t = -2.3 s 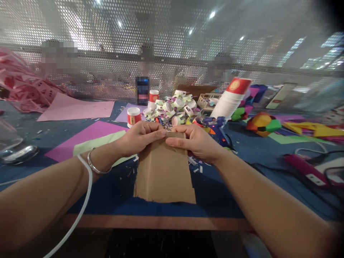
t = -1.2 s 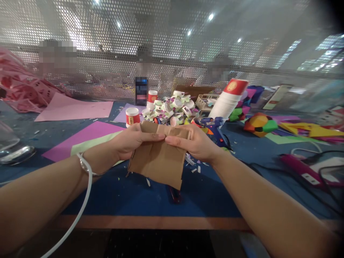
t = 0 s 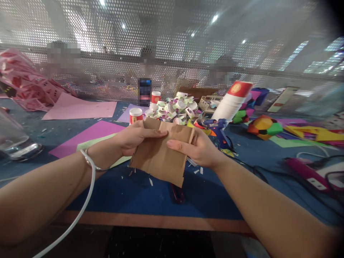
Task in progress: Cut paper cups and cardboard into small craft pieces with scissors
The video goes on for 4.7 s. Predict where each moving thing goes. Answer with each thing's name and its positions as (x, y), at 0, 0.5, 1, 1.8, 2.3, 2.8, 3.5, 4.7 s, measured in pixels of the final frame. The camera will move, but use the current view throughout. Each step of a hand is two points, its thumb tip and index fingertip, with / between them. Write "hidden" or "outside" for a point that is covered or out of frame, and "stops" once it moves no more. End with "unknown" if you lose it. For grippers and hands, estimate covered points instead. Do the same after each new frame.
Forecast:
brown cardboard piece: (162, 152) (161, 153) (164, 143) (166, 143) (165, 140) (164, 141) (163, 139) (167, 134)
left hand: (169, 132)/(169, 132) (168, 132)/(167, 133) (166, 133)/(167, 132) (168, 131)/(169, 131) (166, 130)/(165, 130) (167, 130)/(167, 128) (166, 129)/(159, 134) (168, 139)/(171, 132)
right hand: (168, 146)/(163, 138) (166, 151)/(160, 139) (168, 143)/(165, 131) (167, 145)/(185, 149) (166, 147)/(162, 132) (166, 146)/(165, 146) (162, 150)/(159, 147) (166, 143)/(167, 145)

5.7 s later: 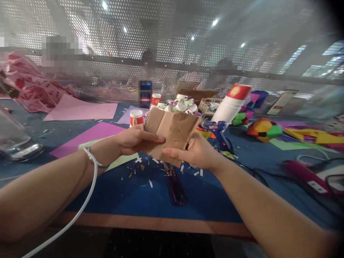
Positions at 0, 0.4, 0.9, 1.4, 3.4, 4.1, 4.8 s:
brown cardboard piece: (169, 135) (171, 125) (176, 120) (181, 120) (162, 155) (154, 173) (152, 171)
left hand: (166, 139)/(169, 134) (162, 126)/(164, 124) (172, 134)/(168, 137) (174, 131)/(167, 138) (163, 125)/(164, 133) (177, 139)/(159, 149) (172, 139)/(165, 145)
right hand: (163, 155)/(163, 149) (169, 143)/(175, 149) (169, 142)/(170, 142) (169, 140)/(168, 141) (175, 136)/(180, 143) (168, 147)/(169, 157) (163, 148)/(165, 155)

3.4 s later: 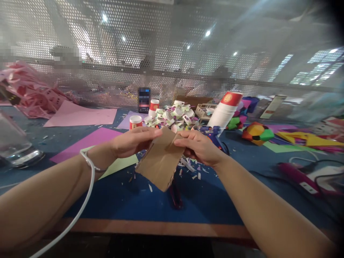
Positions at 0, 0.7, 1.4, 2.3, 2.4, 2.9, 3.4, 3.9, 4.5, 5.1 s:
brown cardboard piece: (161, 159) (154, 177) (151, 175) (161, 170) (162, 169) (161, 168) (165, 158) (164, 160) (161, 155) (166, 153)
left hand: (162, 131)/(163, 138) (175, 144)/(158, 153) (170, 144)/(164, 150) (171, 137)/(166, 146) (171, 137)/(166, 147) (170, 135)/(165, 143) (171, 136)/(170, 139) (173, 137)/(174, 139) (170, 133)/(168, 137) (170, 135)/(169, 140)
right hand: (173, 141)/(178, 148) (167, 152)/(168, 161) (162, 153)/(164, 159) (166, 148)/(168, 152) (166, 149)/(169, 153) (164, 149)/(172, 153) (169, 144)/(166, 143) (167, 151)/(177, 153) (164, 146)/(168, 152) (165, 150)/(165, 150)

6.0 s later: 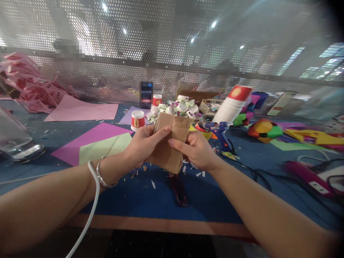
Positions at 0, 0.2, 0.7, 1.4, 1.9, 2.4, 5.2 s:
brown cardboard piece: (170, 143) (172, 143) (171, 141) (175, 138) (176, 135) (175, 135) (170, 131)
left hand: (173, 127)/(172, 133) (174, 130)/(174, 137) (174, 129)/(174, 132) (173, 129)/(172, 136) (173, 129)/(168, 140) (169, 131)/(167, 140) (135, 115)/(133, 109)
right hand: (168, 144)/(171, 149) (169, 145)/(168, 144) (167, 143)/(177, 152) (167, 143)/(173, 150) (167, 148)/(172, 153) (166, 143)/(171, 151) (163, 151)/(174, 158)

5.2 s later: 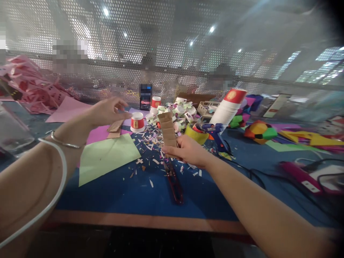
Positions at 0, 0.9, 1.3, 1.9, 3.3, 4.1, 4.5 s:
brown cardboard piece: (168, 132) (157, 134) (166, 148) (168, 156) (158, 159) (151, 136) (158, 136)
small brown cardboard square: hidden hidden hidden hidden hidden (178, 140) (169, 158)
left hand: (135, 116)/(133, 110) (154, 130)/(158, 134) (158, 143)/(155, 148) (172, 147)/(158, 154) (173, 154)/(163, 165) (159, 127)/(160, 129) (166, 138)/(161, 127)
right hand: (161, 151)/(172, 157) (166, 142)/(174, 149) (163, 153)/(166, 155) (169, 152)/(176, 159) (172, 160)/(182, 161) (172, 134)/(181, 143) (171, 132)/(175, 141)

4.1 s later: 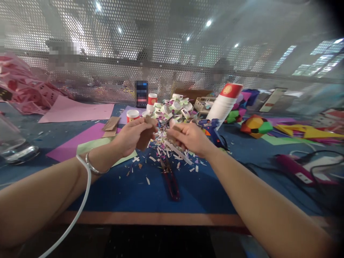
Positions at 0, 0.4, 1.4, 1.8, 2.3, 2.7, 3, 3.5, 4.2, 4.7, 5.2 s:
brown cardboard piece: (146, 134) (153, 133) (155, 159) (155, 153) (158, 143) (160, 148) (159, 150) (156, 131) (154, 133) (159, 137) (159, 152)
small brown cardboard square: (173, 136) (164, 156) (164, 156) (164, 156) (164, 156) (164, 156) (164, 156) (164, 156) (164, 156) (164, 156) hidden
small brown cardboard square: hidden hidden hidden hidden hidden hidden hidden (176, 133) (162, 153) (162, 153) hidden
left hand: (154, 124)/(156, 126) (161, 136)/(156, 125) (162, 154)/(153, 164) (165, 143)/(158, 154) (166, 132)/(164, 142) (167, 144)/(160, 151) (167, 148)/(159, 152) (165, 132)/(158, 140) (158, 138)/(160, 127) (159, 140)/(157, 141) (163, 144)/(156, 151)
right hand: (167, 131)/(176, 139) (166, 129)/(170, 138) (159, 157)/(164, 161) (161, 149)/(167, 155) (167, 137)/(173, 146) (164, 152)/(174, 155) (164, 154)/(173, 160) (164, 136)/(179, 146) (164, 132)/(170, 141) (164, 135)/(169, 140) (159, 152)/(169, 156)

